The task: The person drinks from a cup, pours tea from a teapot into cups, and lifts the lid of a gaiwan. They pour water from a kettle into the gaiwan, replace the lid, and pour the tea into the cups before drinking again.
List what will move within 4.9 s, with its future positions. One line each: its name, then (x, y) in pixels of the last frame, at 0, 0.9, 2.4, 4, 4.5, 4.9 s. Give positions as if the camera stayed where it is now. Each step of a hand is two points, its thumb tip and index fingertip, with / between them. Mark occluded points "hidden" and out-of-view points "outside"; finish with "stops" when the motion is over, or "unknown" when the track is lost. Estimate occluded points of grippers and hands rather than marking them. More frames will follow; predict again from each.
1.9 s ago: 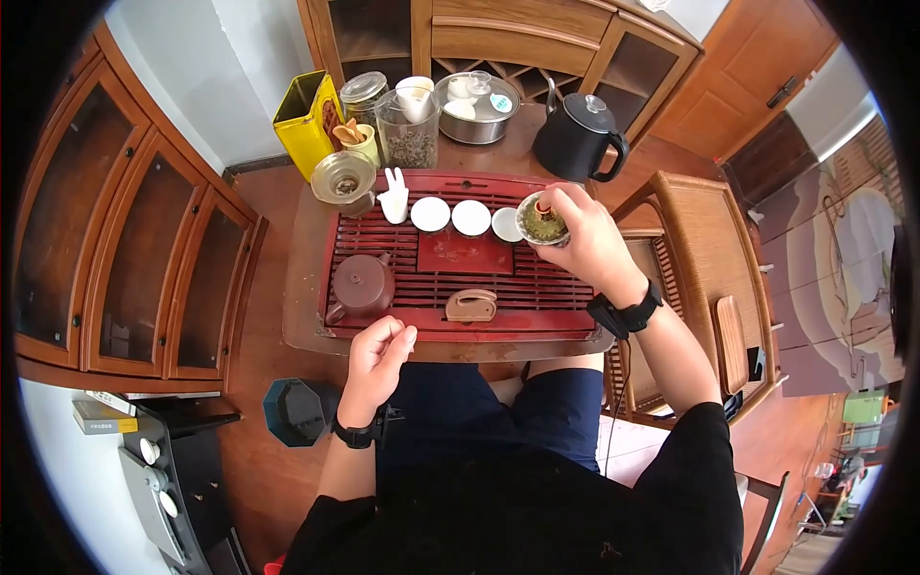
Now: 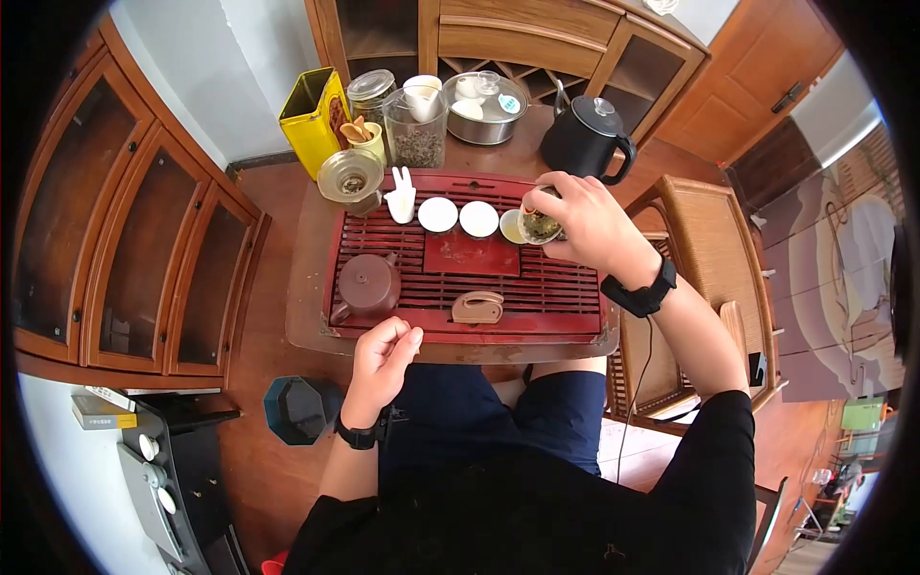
patterned gaiwan bowl: (542, 221) (538, 220) (535, 221) (526, 214) (498, 215) (491, 215)
green gaiwan lid with red knob: (539, 220) (534, 219) (531, 217) (525, 209) (493, 209) (486, 210)
right hand: (552, 240)/(533, 204) (552, 238)/(524, 203) (552, 233)/(518, 206) (538, 229)/(519, 190) (514, 226)/(480, 195) (510, 221)/(469, 197)

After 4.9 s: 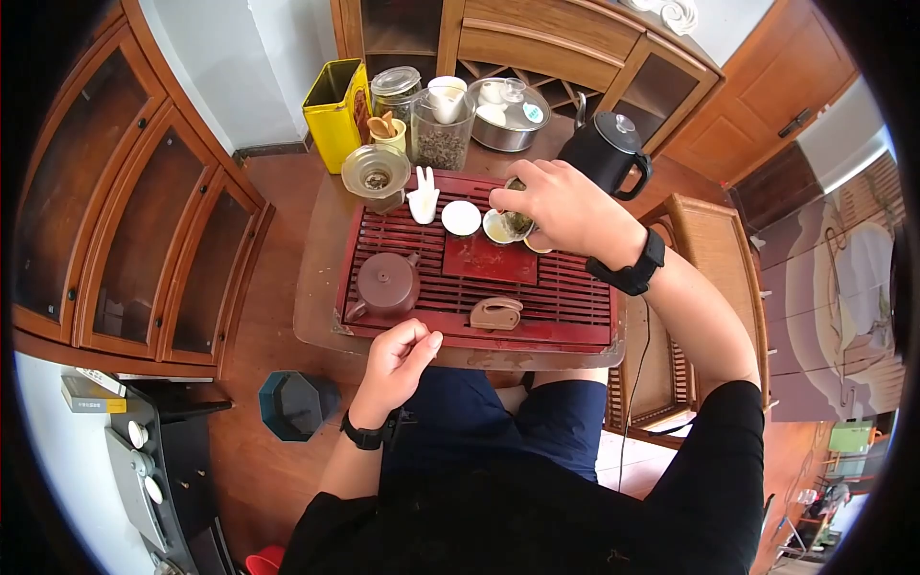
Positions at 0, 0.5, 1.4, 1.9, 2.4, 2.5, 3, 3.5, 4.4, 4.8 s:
right hand: (535, 230)/(498, 203) (532, 227)/(495, 201) (538, 229)/(498, 202) (533, 231)/(493, 203) (521, 212)/(493, 206) (521, 211)/(493, 206) (519, 212)/(493, 210) (513, 205)/(490, 208) (519, 209)/(493, 207) (531, 222)/(496, 204)

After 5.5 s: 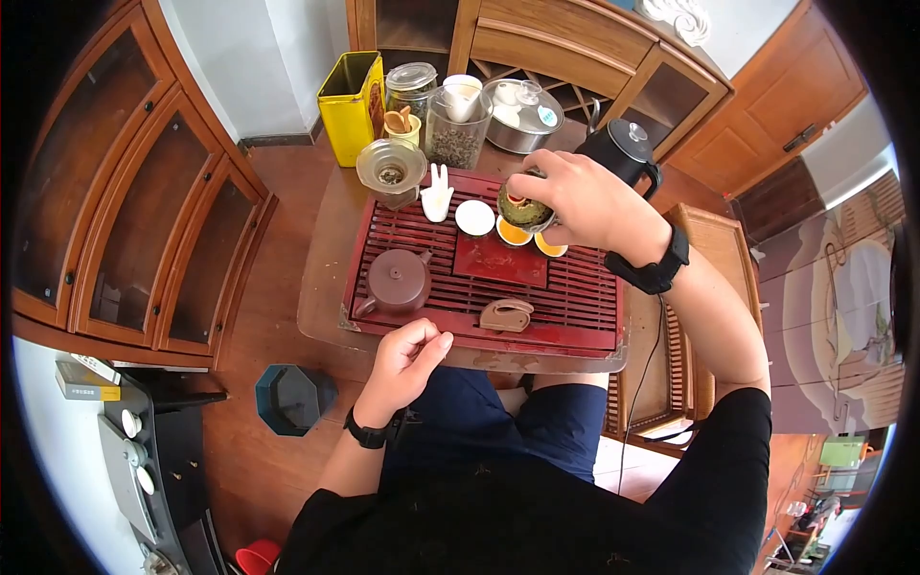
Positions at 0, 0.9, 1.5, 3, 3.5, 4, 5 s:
patterned gaiwan bowl: (529, 211) (476, 203) stops
green gaiwan lid with red knob: (520, 203) (472, 201) stops
right hand: (549, 226)/(517, 189) (505, 213)/(454, 181) (502, 212)/(451, 181) (490, 195)/(454, 183) (483, 191)/(450, 183) (490, 192)/(452, 186) (480, 187)/(442, 180)

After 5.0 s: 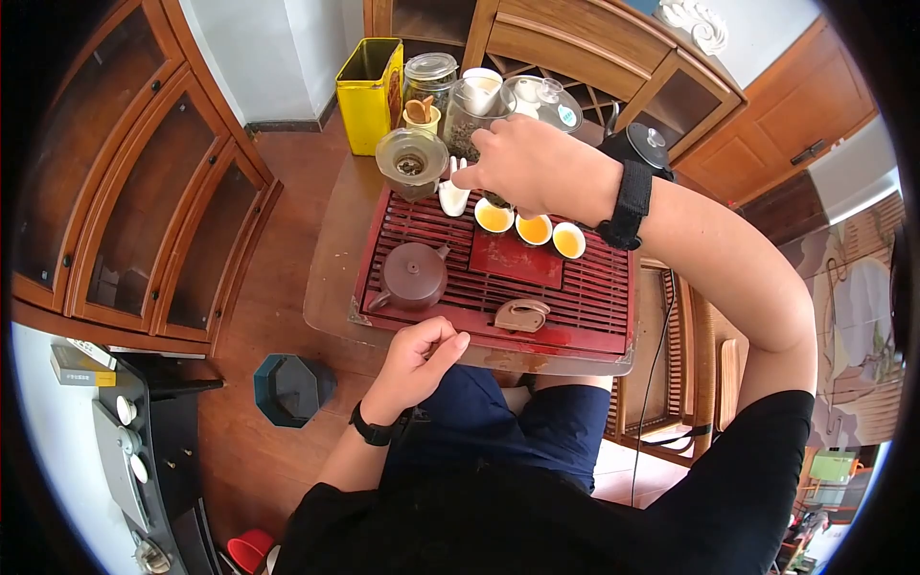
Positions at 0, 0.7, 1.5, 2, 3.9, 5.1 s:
patterned gaiwan bowl: (497, 197) (496, 192) (605, 218) (635, 307) (638, 320) (638, 320)
green gaiwan lid with red knob: (494, 198) (493, 192) (582, 200) (618, 287) (649, 295) (620, 306)
right hand: (504, 184)/(465, 173) (507, 179)/(469, 171) (587, 240)/(601, 195) (603, 311)/(635, 292) (658, 303)/(673, 299) (627, 315)/(633, 305)

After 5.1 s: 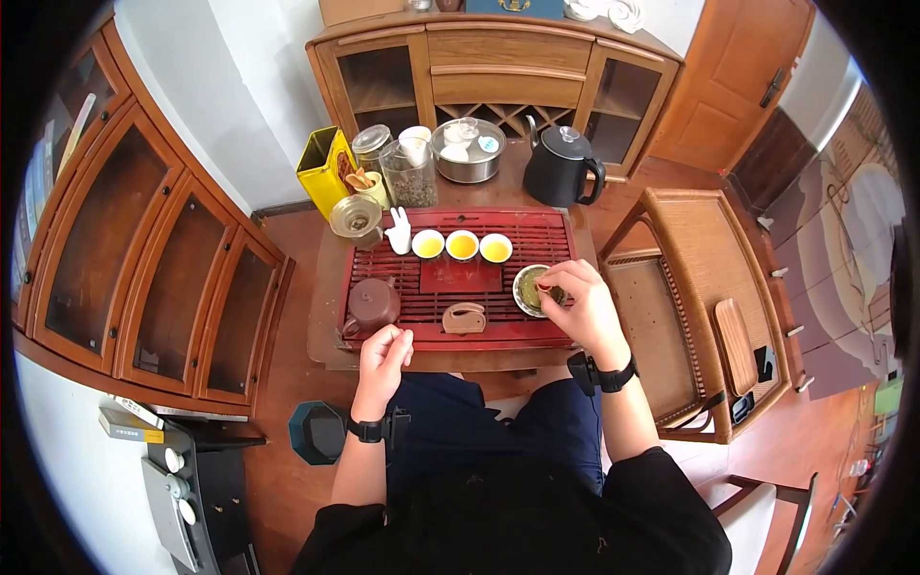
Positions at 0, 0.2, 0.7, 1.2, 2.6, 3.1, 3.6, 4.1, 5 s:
black plastic device: (742, 408) (742, 408) (742, 408) (742, 408) (773, 354) (624, 316) (748, 312) (749, 390) hidden
right hand: (547, 295)/(546, 284) (546, 294)/(547, 282) (547, 295)/(546, 282) (547, 298)/(549, 278) (772, 371)/(779, 361) (646, 350)/(639, 334) (750, 337)/(754, 323) (741, 399)/(745, 396) (742, 400)/(739, 403)

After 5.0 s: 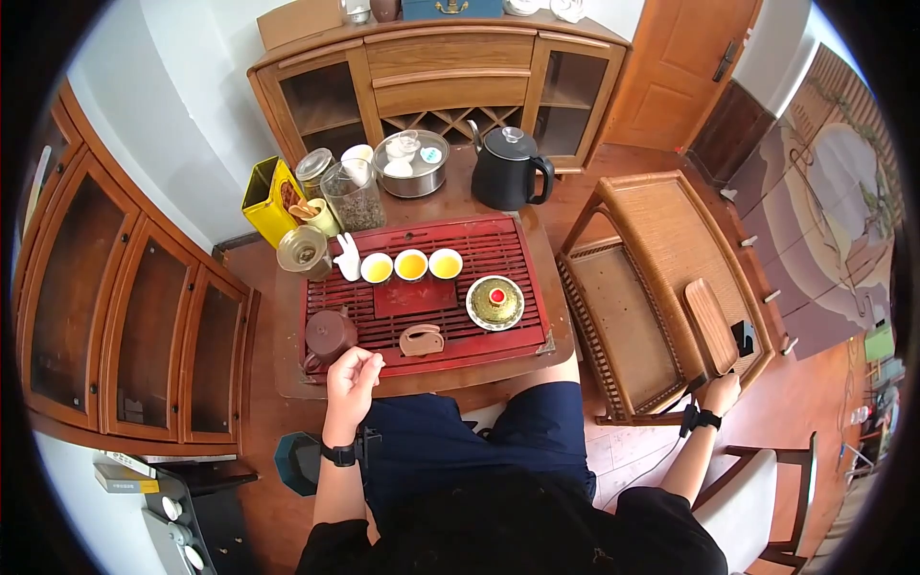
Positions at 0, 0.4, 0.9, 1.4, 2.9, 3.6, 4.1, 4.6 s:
black kettle lid: (509, 144) (509, 144) (509, 144) (509, 144) (546, 133) (506, 132) (502, 141) (508, 142)
left hand: (378, 357)/(379, 367) (378, 358)/(378, 368) (377, 357)/(378, 367) (375, 358)/(376, 369) (378, 358)/(377, 367) (379, 355)/(376, 365) (379, 356)/(376, 366) (421, 346)/(417, 345)
right hand: (725, 378)/(722, 381) (722, 378)/(726, 383) (677, 317)/(686, 320) (580, 254)/(590, 240) (552, 129)/(561, 128) (514, 129)/(519, 120) (503, 141)/(509, 127) (505, 171)/(532, 137)

